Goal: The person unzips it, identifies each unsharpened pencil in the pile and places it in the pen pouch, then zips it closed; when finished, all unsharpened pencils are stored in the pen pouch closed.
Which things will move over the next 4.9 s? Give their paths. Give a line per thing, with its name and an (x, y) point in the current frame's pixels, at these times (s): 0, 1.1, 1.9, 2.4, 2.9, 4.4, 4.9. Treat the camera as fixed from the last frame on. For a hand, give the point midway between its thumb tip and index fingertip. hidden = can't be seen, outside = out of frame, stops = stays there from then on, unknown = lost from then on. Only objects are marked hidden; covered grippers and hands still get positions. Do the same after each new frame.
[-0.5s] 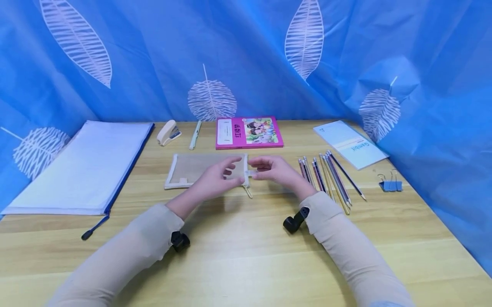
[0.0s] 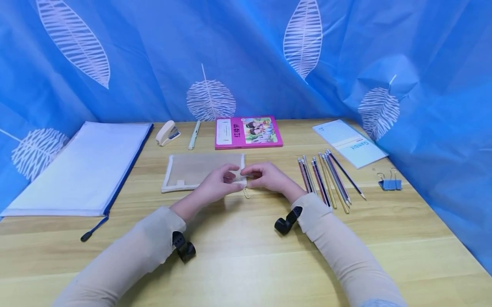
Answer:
left hand: (241, 177) (242, 176) (240, 179) (236, 178) (228, 181) (158, 187) (151, 189)

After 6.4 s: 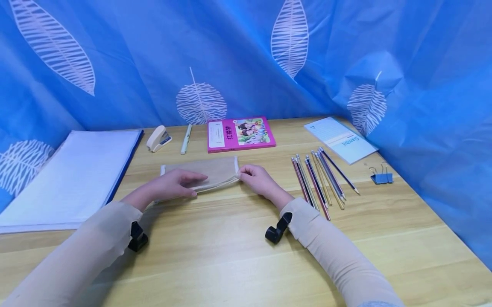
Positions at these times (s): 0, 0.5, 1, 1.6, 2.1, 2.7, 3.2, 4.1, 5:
beige mesh zipper pen pouch: (200, 173) (201, 174) (203, 177) (201, 181) (202, 181) (202, 181) (203, 179) (211, 178) (219, 186)
yellow unsharpened pencil: (329, 181) (329, 181) (329, 181) (329, 181) (331, 180) (330, 180) (318, 170) (234, 209) (227, 185)
left hand: (201, 186) (198, 183) (198, 182) (195, 180) (195, 181) (196, 180) (198, 179) (207, 179) (221, 182)
right hand: (237, 176) (237, 177) (254, 170) (315, 168) (332, 179) (331, 181) (321, 173) (233, 212) (227, 185)

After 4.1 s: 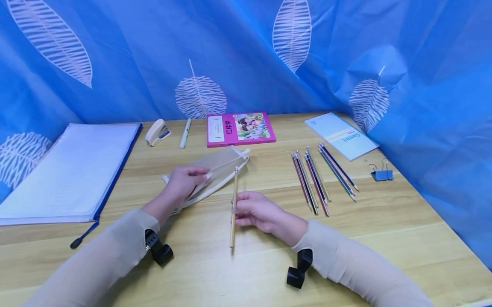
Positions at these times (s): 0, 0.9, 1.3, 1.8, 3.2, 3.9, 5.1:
beige mesh zipper pen pouch: (211, 174) (218, 182) (217, 183) stops
yellow unsharpened pencil: (234, 207) (227, 183) (224, 182) hidden hidden hidden hidden
yellow unsharpened pencil: (320, 175) (320, 175) (320, 175) (320, 175) (322, 175) (321, 170) (239, 191)
left hand: (206, 175) (221, 178) (218, 177) stops
right hand: (232, 208) (227, 181) (224, 178) (238, 171) (321, 172) (321, 168) (238, 188)

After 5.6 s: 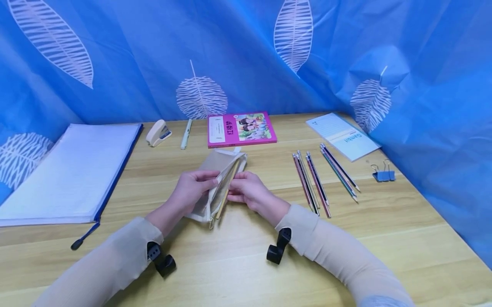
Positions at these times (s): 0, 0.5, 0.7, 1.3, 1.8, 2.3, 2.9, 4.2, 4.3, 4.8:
pink unsharpened pencil: (318, 186) (318, 186) (318, 186) (318, 186) (318, 186) (318, 186) (318, 186) (305, 180) (298, 181) (252, 194)
right hand: (227, 184) (225, 180) (224, 179) (229, 178) (288, 169) (315, 172) (314, 175) (302, 170) (295, 172) (252, 183)

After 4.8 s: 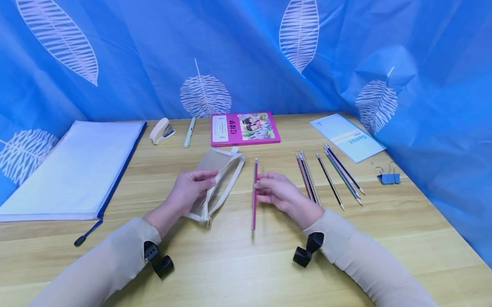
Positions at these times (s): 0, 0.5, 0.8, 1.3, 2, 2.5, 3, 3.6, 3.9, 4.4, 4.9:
pink unsharpened pencil: (254, 194) (235, 192) (230, 190) (228, 188) hidden hidden hidden hidden hidden hidden hidden
left hand: (215, 177) (219, 178) (222, 178) (225, 179) (224, 179) (218, 178) stops
right hand: (255, 183) (236, 180) (231, 177) (230, 176) (230, 172) (251, 171) (300, 165) (315, 176) (313, 180) (315, 181) (320, 180)

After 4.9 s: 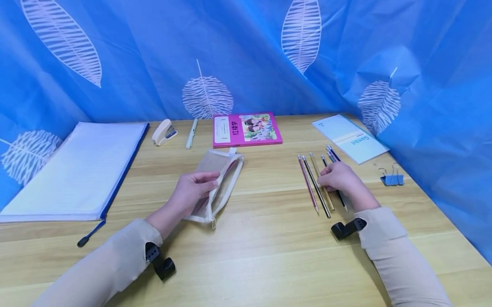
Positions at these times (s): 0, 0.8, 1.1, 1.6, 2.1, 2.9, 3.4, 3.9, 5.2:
yellow unsharpened pencil: (322, 182) (262, 191) (244, 194) (232, 189) (230, 185) hidden hidden hidden hidden
right hand: (322, 181) (261, 188) (244, 192) (231, 185) (228, 185) (224, 186) (253, 179) (299, 170) (317, 181)

